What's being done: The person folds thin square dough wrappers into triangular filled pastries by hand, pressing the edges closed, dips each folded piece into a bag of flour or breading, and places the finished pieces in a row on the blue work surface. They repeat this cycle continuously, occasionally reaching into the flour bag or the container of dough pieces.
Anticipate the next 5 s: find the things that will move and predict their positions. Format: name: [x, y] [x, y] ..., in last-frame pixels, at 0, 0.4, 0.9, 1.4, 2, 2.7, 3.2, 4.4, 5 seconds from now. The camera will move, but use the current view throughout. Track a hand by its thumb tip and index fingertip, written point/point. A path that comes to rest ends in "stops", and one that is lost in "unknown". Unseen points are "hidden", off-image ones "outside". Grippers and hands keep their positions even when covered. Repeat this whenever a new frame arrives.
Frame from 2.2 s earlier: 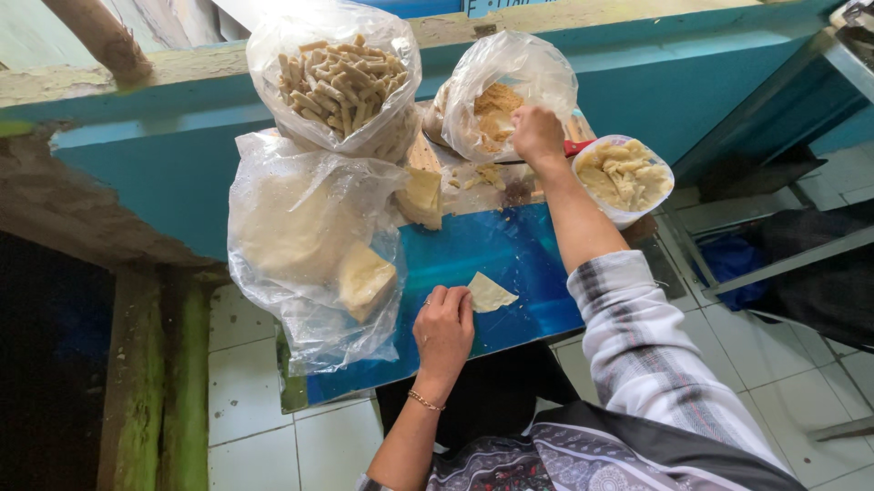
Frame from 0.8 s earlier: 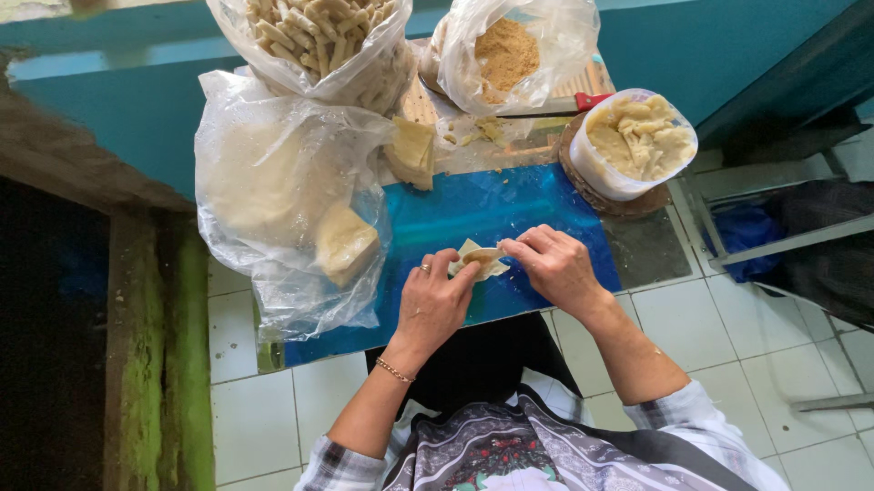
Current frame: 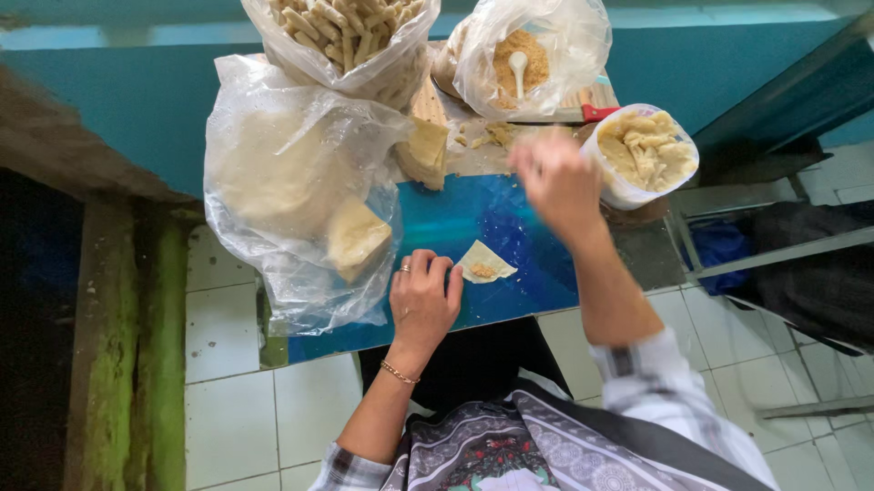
left hand: [459, 269]/[449, 266] [460, 270]/[452, 269] [471, 274]/[465, 263] [471, 279]/[469, 276] [477, 287]/[473, 285] [479, 281]/[475, 279] stops
right hand: [520, 160]/[521, 164] [501, 272]/[511, 267] [495, 276]/[493, 252] [485, 291]/[483, 268] [482, 286]/[490, 281] [488, 279]/[492, 271] [512, 257]/[496, 244] [602, 179]/[616, 177] [518, 270]/[493, 257]

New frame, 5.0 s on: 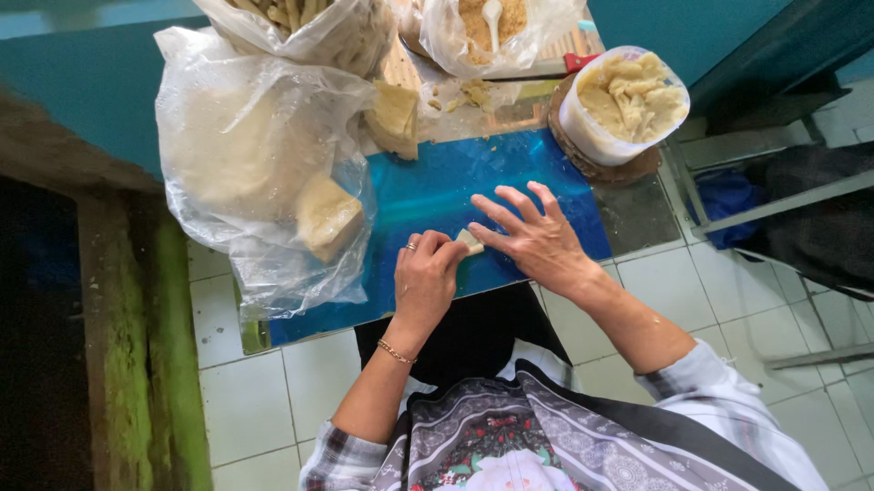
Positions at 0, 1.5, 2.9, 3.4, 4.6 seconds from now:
small stack of dough wrappers: hidden hidden [400, 95] [431, 148] [440, 223]
left hand: [462, 254]/[462, 252] [438, 231]/[441, 223] [412, 176]/[407, 126] [416, 158]/[438, 149] [420, 230]/[438, 216]
right hand: [504, 238]/[476, 226] [379, 100]/[399, 80] [402, 91]/[404, 84] [463, 159]/[458, 150] [475, 209]/[468, 206]

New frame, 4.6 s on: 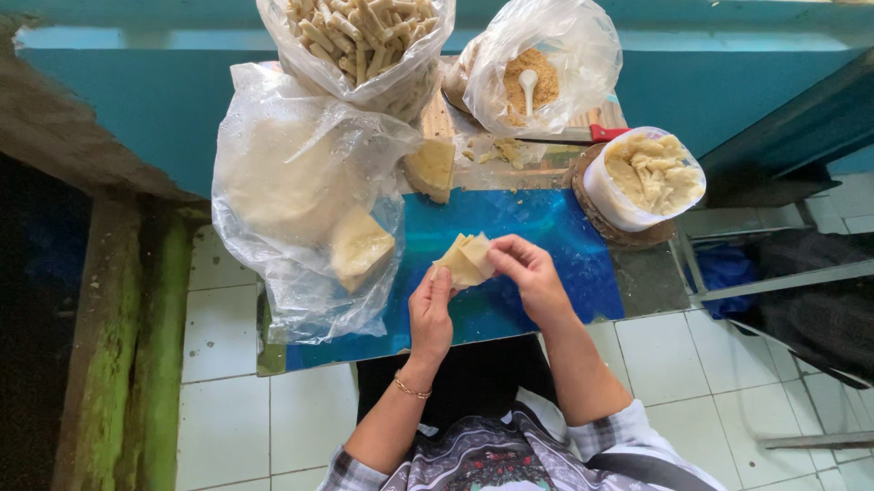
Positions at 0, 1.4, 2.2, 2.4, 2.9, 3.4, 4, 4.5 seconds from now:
thin triangular dough wrapper: [478, 252] [479, 212] stops
thin triangular dough wrapper: hidden hidden [510, 245] [521, 226] [479, 234] [487, 236] stops
thin triangular dough wrapper: hidden hidden hidden hidden hidden hidden [471, 261] [499, 247]
left hand: [441, 270]/[459, 258] [443, 269]/[457, 251] [422, 273]/[446, 256] [409, 276]/[432, 252] [413, 272]/[436, 249] [421, 271]/[449, 246] [462, 276]/[458, 251] [452, 275]/[450, 250]
right hand: [495, 255]/[488, 252] [468, 275]/[469, 259] [523, 239]/[523, 229] [531, 221]/[531, 210] [489, 248]/[481, 237] [462, 281]/[463, 269] [489, 267]/[483, 260] [518, 247]/[510, 238]

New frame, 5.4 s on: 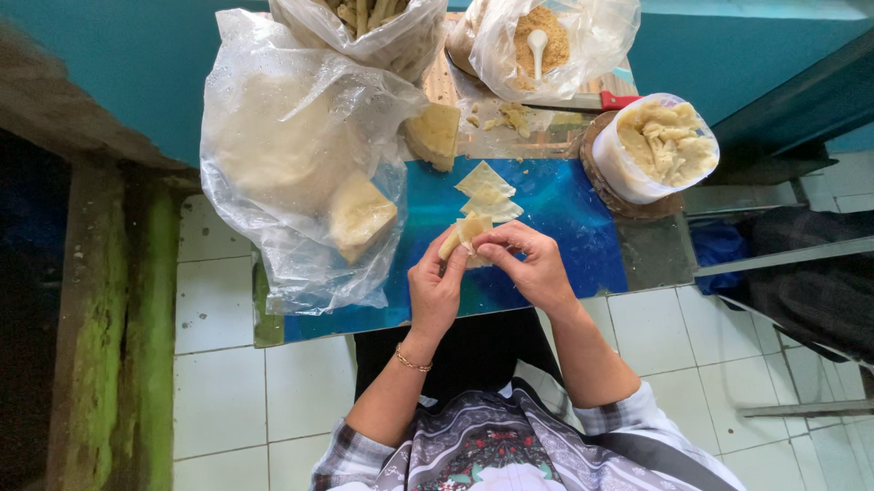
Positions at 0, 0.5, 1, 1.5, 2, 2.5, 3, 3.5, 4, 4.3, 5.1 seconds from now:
small stack of dough wrappers: [456, 240] [451, 242] [453, 241] [454, 241] [456, 245] [462, 248] [422, 275] [409, 275] stops
thin triangular dough wrapper: [475, 232] [471, 233] [474, 239] [473, 235] [476, 236] [481, 243] [471, 265] [463, 305] [477, 320] [471, 318] [485, 227]
left hand: [463, 247]/[460, 225] [461, 252]/[456, 222] [462, 250]/[456, 221] [463, 252]/[457, 219] [468, 258]/[459, 224] [460, 249]/[463, 227] [405, 284]/[398, 256] [456, 314]/[463, 310] [467, 323]/[470, 322] [471, 332]/[479, 328] [407, 313]/[411, 302]
right hand: [482, 250]/[478, 241] [484, 251]/[480, 239] [490, 248]/[492, 238] [477, 247]/[482, 238] [478, 248]/[482, 239] [488, 259]/[490, 245] [482, 259]/[475, 253] [484, 328]/[488, 314] [498, 317]/[501, 309] [490, 329]/[491, 320] [493, 246]/[492, 233]

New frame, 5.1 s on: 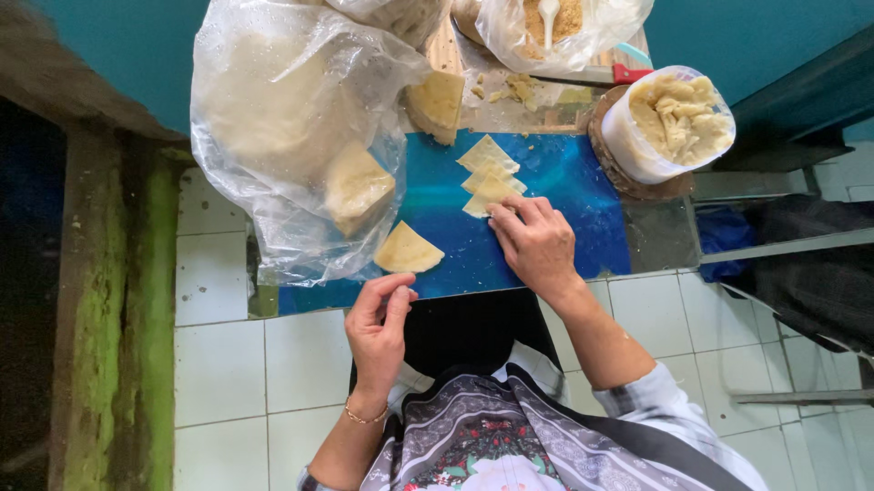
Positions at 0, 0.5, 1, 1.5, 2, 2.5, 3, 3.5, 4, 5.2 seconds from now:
small stack of dough wrappers: [407, 250] [407, 250] [399, 243] [445, 247] [455, 256] [450, 256] [455, 256] [458, 258] [449, 259] [463, 265]
thin triangular dough wrapper: hidden hidden hidden hidden hidden hidden hidden hidden [548, 215] [496, 241]
left hand: [404, 289]/[409, 278] [395, 291]/[401, 283] [393, 306]/[370, 266] [438, 260]/[440, 245] [445, 261]/[444, 250] [439, 263]/[439, 250] [444, 266]/[448, 250] [446, 269]/[450, 253] [430, 268]/[439, 254] [456, 272]/[457, 258]
right hand: [494, 223]/[493, 210] [504, 208]/[504, 201] [408, 259]/[407, 251] [462, 266]/[460, 253] [524, 225]/[520, 216] [501, 240]/[495, 223] [493, 239]/[500, 223] [479, 258]/[477, 250] [548, 215]/[549, 210] [476, 281]/[480, 260]

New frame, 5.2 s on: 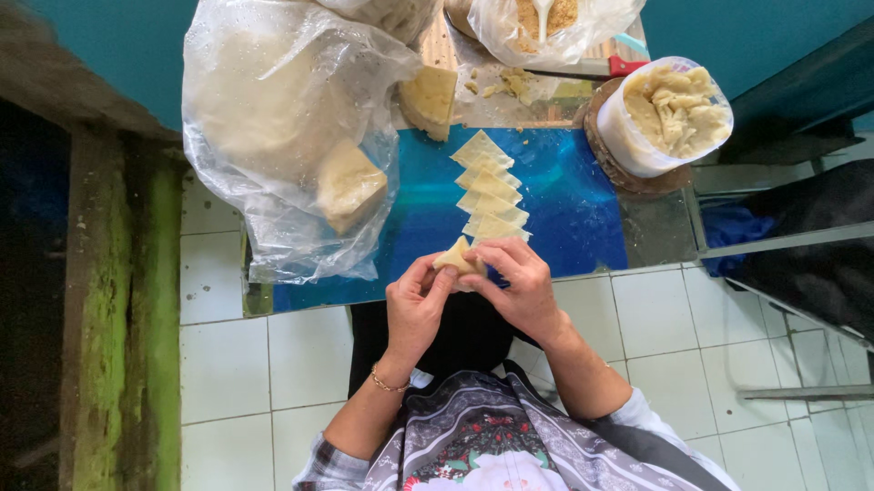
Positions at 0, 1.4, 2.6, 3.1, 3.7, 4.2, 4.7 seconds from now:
small stack of dough wrappers: [457, 262] [455, 243] hidden hidden hidden hidden hidden
thin triangular dough wrapper: hidden hidden [459, 100] [483, 118] [496, 254] [500, 282] [497, 321]
left hand: [451, 268]/[453, 254] [441, 250]/[447, 236] [436, 243]/[439, 230] [431, 243]/[435, 233] [481, 253]/[488, 235] [478, 286]/[475, 267] [483, 299]/[490, 274]
right hand: [471, 277]/[475, 257] [476, 234]/[467, 215] [469, 82]/[483, 75] [493, 123]/[502, 112] [514, 235]/[506, 235] [525, 287]/[521, 260] [509, 295]/[496, 277]

